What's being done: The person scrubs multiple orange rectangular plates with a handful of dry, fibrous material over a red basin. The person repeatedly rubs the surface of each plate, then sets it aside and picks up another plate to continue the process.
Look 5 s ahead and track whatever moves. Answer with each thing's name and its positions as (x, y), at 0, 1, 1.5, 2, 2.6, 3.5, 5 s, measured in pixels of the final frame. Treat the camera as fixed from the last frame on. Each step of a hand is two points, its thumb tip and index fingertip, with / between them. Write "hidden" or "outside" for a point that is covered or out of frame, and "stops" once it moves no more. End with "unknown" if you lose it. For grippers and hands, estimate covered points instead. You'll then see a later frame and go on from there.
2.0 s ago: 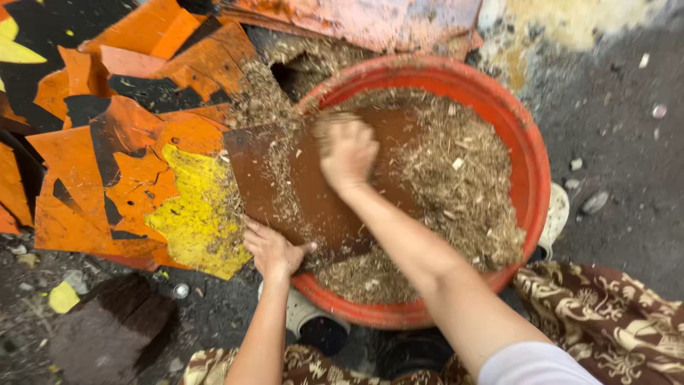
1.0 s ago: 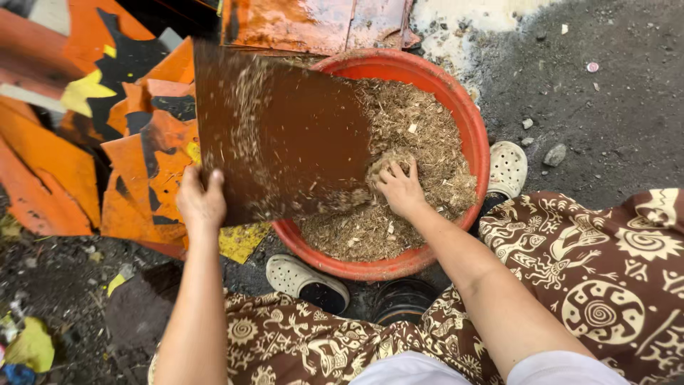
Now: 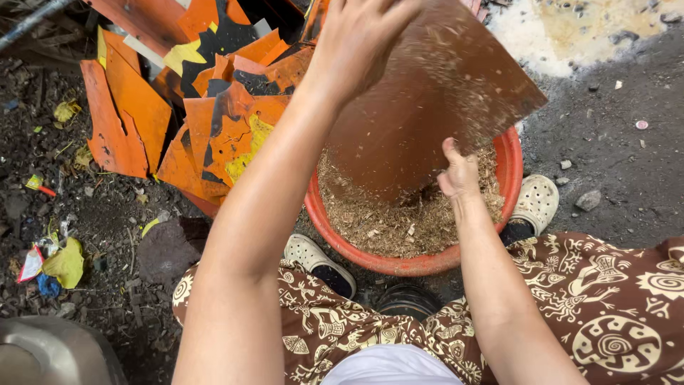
orange and brown rectangular plate: (422, 102) (391, 157) (377, 156) (381, 145) (368, 136) (371, 135) (385, 146)
handful of dry fibrous sawdust: hidden hidden (370, 196) (352, 184) (338, 176) (302, 182) (348, 184)
right hand: (443, 143)/(444, 134) (393, 254)/(396, 231) (369, 204)/(368, 187) (351, 203)/(331, 194) (347, 188)/(332, 188) (296, 185)/(296, 180) (347, 176)/(348, 172)

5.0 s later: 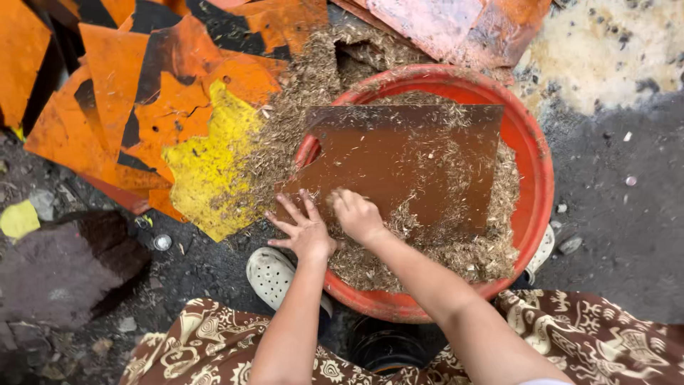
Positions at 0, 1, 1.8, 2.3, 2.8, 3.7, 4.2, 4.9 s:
orange and brown rectangular plate: (401, 169) (395, 170) (382, 168) (391, 166) (386, 162) (387, 162) (392, 165) (393, 166)
handful of dry fibrous sawdust: (342, 203) (388, 204) (415, 124) (363, 193) (397, 165) (427, 239) (413, 245) (435, 244)
left hand: (346, 246)/(298, 190) (346, 248)/(295, 194) (338, 248)/(289, 192) (338, 247)/(290, 191) (339, 245)/(292, 190) (343, 247)/(297, 191) (344, 247)/(299, 191) (326, 247)/(299, 190)
right hand: (342, 194)/(342, 186) (390, 193)/(391, 186) (408, 121)/(413, 113) (368, 185)/(365, 181) (399, 165)/(394, 160) (433, 241)/(428, 233) (414, 245)/(408, 240) (414, 243)/(407, 240)

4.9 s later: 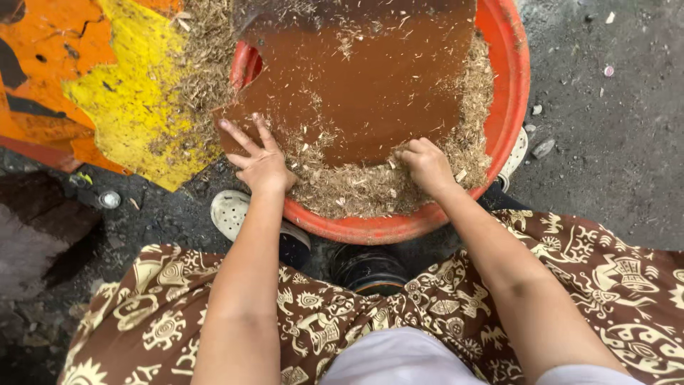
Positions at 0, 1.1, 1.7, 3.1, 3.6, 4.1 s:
handful of dry fibrous sawdust: (409, 157) (449, 109) (453, 99) (315, 89) (345, 35) (384, 20)
left hand: (292, 179)/(249, 117) (302, 179)/(246, 119) (303, 180)/(249, 117) (293, 177)/(241, 113) (288, 177)/(234, 112) (288, 173)/(239, 106)
right hand: (387, 161)/(379, 158) (454, 112)/(456, 90) (464, 96)/(459, 64) (309, 97)/(298, 75) (332, 57)/(337, 23) (371, 34)/(378, 3)

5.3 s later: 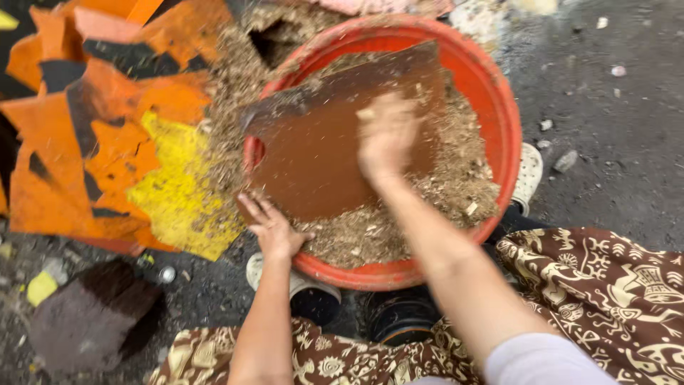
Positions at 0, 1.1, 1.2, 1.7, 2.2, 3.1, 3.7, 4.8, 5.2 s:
orange and brown rectangular plate: (340, 139) (348, 146) (346, 144) (342, 132) (338, 136) (283, 207) (268, 217) (258, 230) (298, 237)
handful of dry fibrous sawdust: (390, 118) (356, 88) (419, 80) (335, 186) (446, 140) (405, 130) (279, 205) (397, 148) (422, 136)
left hand: (317, 232)/(249, 192) (314, 235)/(252, 192) (315, 235)/(254, 192) (312, 231)/(245, 191) (257, 193)/(222, 196) (60, 262)/(47, 250) (190, 245)/(180, 234) (207, 258)/(201, 251) (171, 296)/(191, 252)
right hand: (369, 125)/(382, 97) (356, 97)/(344, 64) (405, 96)/(405, 66) (349, 198)/(339, 167) (426, 154)/(448, 128) (414, 151)/(406, 137) (279, 221)/(283, 186) (401, 115)/(432, 82) (407, 133)/(417, 101)

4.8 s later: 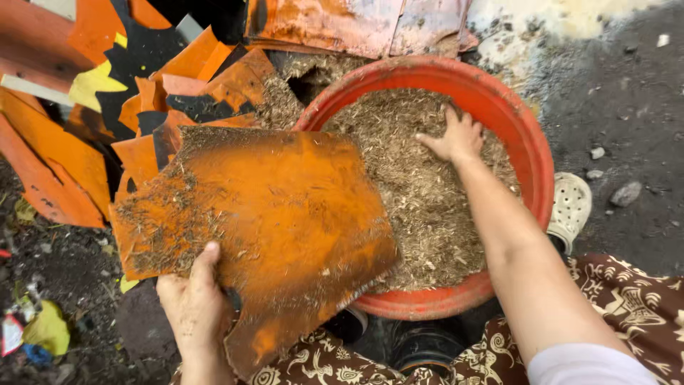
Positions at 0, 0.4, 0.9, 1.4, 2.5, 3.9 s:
orange and brown rectangular plate: (262, 230) (286, 234) (281, 262) (312, 281) (302, 257) (303, 238)
handful of dry fibrous sawdust: (417, 167) (448, 156) (273, 230) (279, 252) (263, 158) (316, 163)
left hand: (216, 247)/(216, 243) (182, 270)/(202, 240) (145, 222)/(174, 168) (216, 231)/(224, 182) (233, 256)/(221, 225) (230, 207)/(225, 189)
right hand: (421, 136)/(452, 103) (432, 154)/(442, 123) (259, 255)/(256, 201) (266, 245)/(253, 211) (260, 153)/(261, 150) (312, 178)/(313, 163)

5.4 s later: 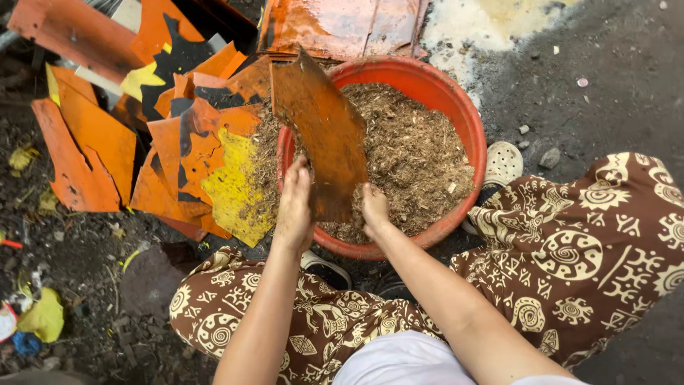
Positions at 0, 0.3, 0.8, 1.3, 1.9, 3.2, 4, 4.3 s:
orange and brown rectangular plate: (321, 134) (326, 116) (319, 105) (290, 126) (260, 165) (282, 154) (308, 176) (302, 173)
handful of dry fibrous sawdust: hidden (329, 153) (313, 144) hidden hidden hidden hidden hidden
left hand: (304, 170)/(306, 155) (296, 136)/(307, 126) (296, 133)/(302, 130) (261, 169)/(261, 161) (227, 204)/(223, 199) (255, 190)/(255, 190) (237, 183)/(237, 180) (224, 178)/(214, 171)
right hand: (370, 186)/(362, 186) (332, 156)/(331, 141) (318, 170)/(319, 146) (363, 194)/(369, 177) (389, 174)/(388, 164) (370, 154)/(378, 140) (410, 191)/(403, 202) (419, 194)/(413, 197)

